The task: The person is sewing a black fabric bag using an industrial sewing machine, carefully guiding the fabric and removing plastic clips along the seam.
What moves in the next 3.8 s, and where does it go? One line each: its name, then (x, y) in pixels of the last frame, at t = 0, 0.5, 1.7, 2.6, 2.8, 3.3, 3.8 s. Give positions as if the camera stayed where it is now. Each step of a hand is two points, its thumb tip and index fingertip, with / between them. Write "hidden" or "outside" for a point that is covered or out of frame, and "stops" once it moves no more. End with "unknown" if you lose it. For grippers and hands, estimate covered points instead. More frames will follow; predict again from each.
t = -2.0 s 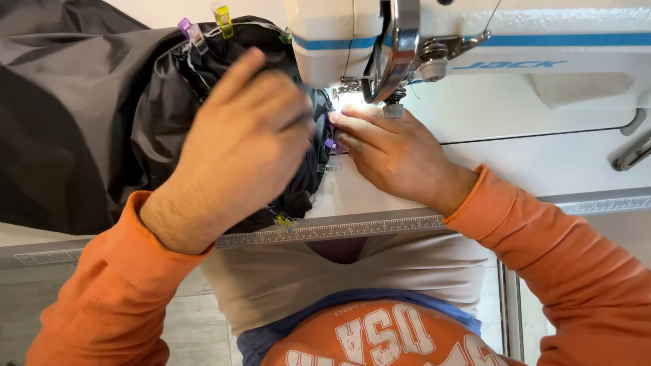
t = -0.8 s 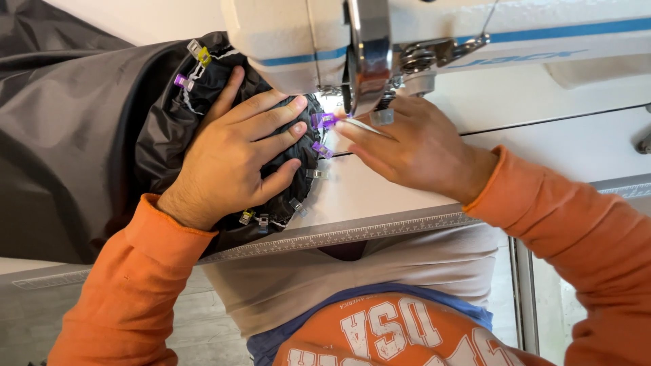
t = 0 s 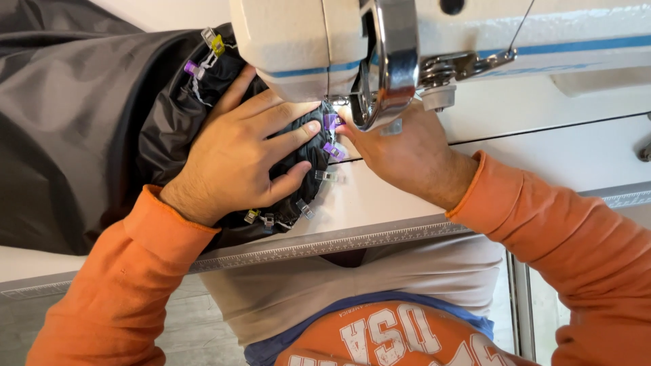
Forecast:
black fabric bag: (137, 137) (129, 108) (151, 104) (138, 143) (134, 143) (140, 105) (130, 117)
left hand: (310, 160)/(315, 129) (307, 150)/(315, 119) (307, 149)/(318, 118) (296, 151)/(287, 131) (294, 152)/(267, 144) (302, 154)/(267, 145) (306, 148)/(313, 120)
right hand: (346, 138)/(345, 114) (344, 124)/(357, 120) (407, 109)/(404, 108) (369, 162)/(345, 144) (368, 160)/(346, 145) (359, 164)/(343, 135) (356, 163)/(340, 129)

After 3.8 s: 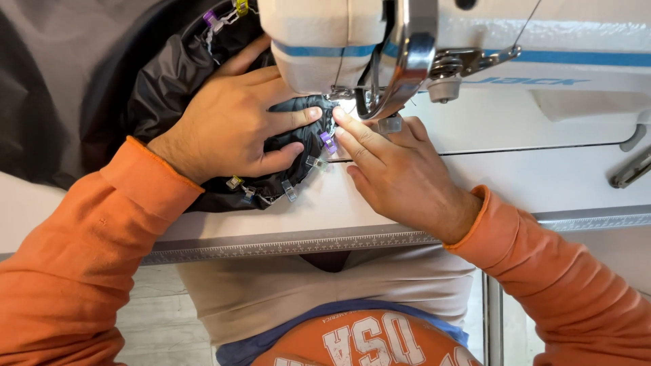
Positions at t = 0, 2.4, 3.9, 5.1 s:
black fabric bag: (127, 91) (94, 89) (128, 99) (133, 98)
left hand: (303, 143)/(313, 116) (301, 136)/(311, 111) (313, 126)/(315, 101) (311, 125)/(312, 101)
right hand: (351, 164)/(338, 129) outside (349, 154)/(342, 125) (367, 149)/(378, 112)

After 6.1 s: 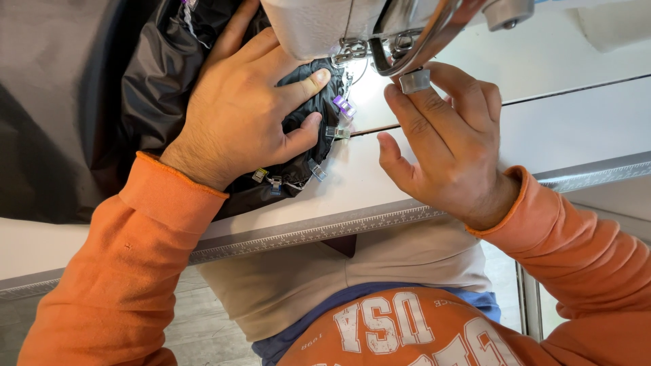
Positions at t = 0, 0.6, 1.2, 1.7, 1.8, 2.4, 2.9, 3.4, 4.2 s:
black fabric bag: (122, 102) (116, 109) (126, 105) (114, 118) (111, 124) (115, 130) (119, 130) stops
left hand: (321, 107)/(319, 77) (313, 104)/(309, 87) (315, 105)/(320, 83) (313, 103)/(315, 86) (312, 104)/(314, 87) (315, 101)/(317, 80) (317, 96)/(314, 75) (318, 100)/(317, 78) (318, 100)/(318, 79)
right hand: (385, 129)/(391, 91) (382, 128)/(383, 98) (359, 153)/(353, 110) (353, 153)/(345, 93) (353, 151)/(345, 93) (389, 129)/(395, 87) (387, 120)/(394, 79) (391, 117)/(397, 80) (400, 122)/(404, 88)

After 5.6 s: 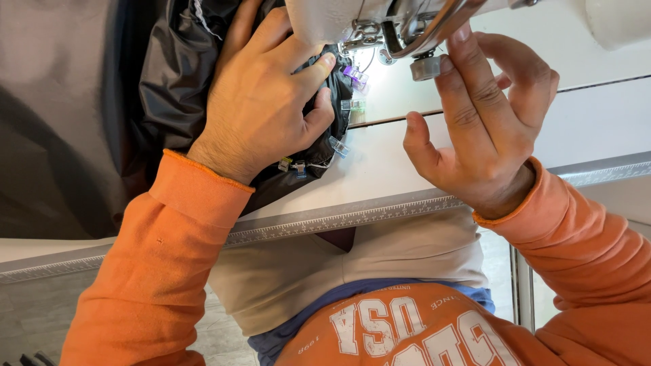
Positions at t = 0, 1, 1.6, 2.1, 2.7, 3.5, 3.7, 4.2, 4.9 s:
green and clear plastic clip: (352, 106) (352, 106) (352, 106) (352, 106) (352, 106) (352, 106) (352, 106) (349, 85) (445, 50)
left hand: (325, 84)/(325, 61) (333, 108)/(334, 101) (320, 113)/(331, 100) (319, 111)/(330, 99) (317, 105)/(331, 93) (318, 99)/(328, 89) (319, 99)/(332, 85) (318, 97)/(327, 84) (320, 94)/(317, 99)
right hand: (420, 113)/(441, 63) (393, 105)/(392, 89) (370, 125)/(352, 92) (366, 116)/(349, 85) (368, 108)/(349, 77) (367, 121)/(349, 92) (369, 121)/(350, 86) (372, 113)/(358, 94) (377, 116)/(370, 99)

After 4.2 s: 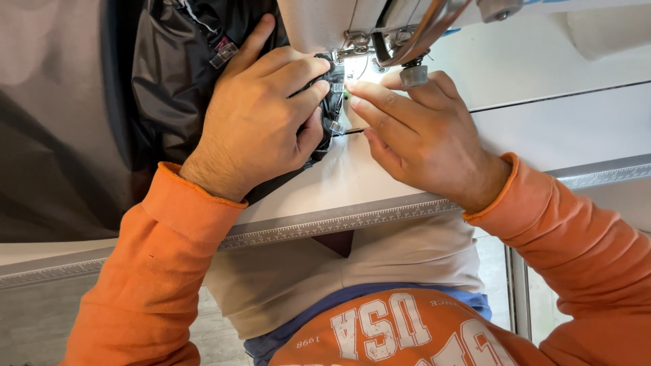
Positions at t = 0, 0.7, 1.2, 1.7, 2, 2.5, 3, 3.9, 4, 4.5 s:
black fabric bag: (132, 112) (142, 107) (138, 113) (141, 124) (132, 126) (124, 120) (143, 105) (148, 106) (142, 105) (19, 62)
green and clear plastic clip: (343, 90) (429, 62) stops
left hand: (313, 103)/(322, 90) (315, 100)/(313, 105) (315, 105)/(317, 103) (310, 100)/(308, 100) (323, 136)/(312, 97) (290, 152)/(276, 137) (310, 157)/(296, 170) (321, 154)/(319, 154) (322, 170)/(322, 158) (245, 94)/(233, 108)
right hand: (365, 118)/(352, 100) (371, 122)/(363, 104) (358, 132)/(345, 105) (361, 128)/(344, 97) (366, 120)/(351, 96) (371, 122)/(362, 111) (366, 133)/(366, 130) (362, 129)/(356, 123) (359, 133)/(355, 126) (346, 158)/(344, 144)

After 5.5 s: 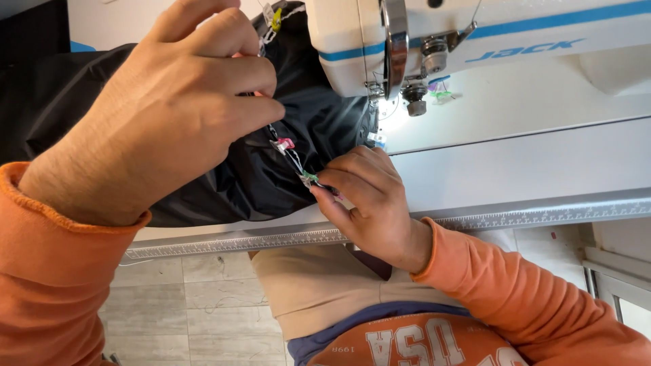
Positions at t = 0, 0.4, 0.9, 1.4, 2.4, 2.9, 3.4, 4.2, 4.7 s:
black fabric bag: (239, 168) (238, 166) (219, 143) (245, 167) (239, 128) (253, 129) (258, 130) (257, 129) (252, 134)
left hand: (259, 89)/(255, 113) (245, 81)/(238, 118) (209, 47)/(221, 97) (230, 67)/(232, 124) (354, 194)/(361, 170) (364, 162)/(363, 161) (364, 166)/(363, 178) (365, 158)/(358, 170) (369, 160)/(361, 168)
right hand: (312, 184)/(321, 183) (310, 181)/(312, 175) (309, 182)/(311, 179) (308, 185)/(311, 180) (408, 160)/(406, 148) (396, 151)/(390, 142) (396, 149)/(383, 138) (398, 147)/(383, 130) (399, 143)/(380, 127)

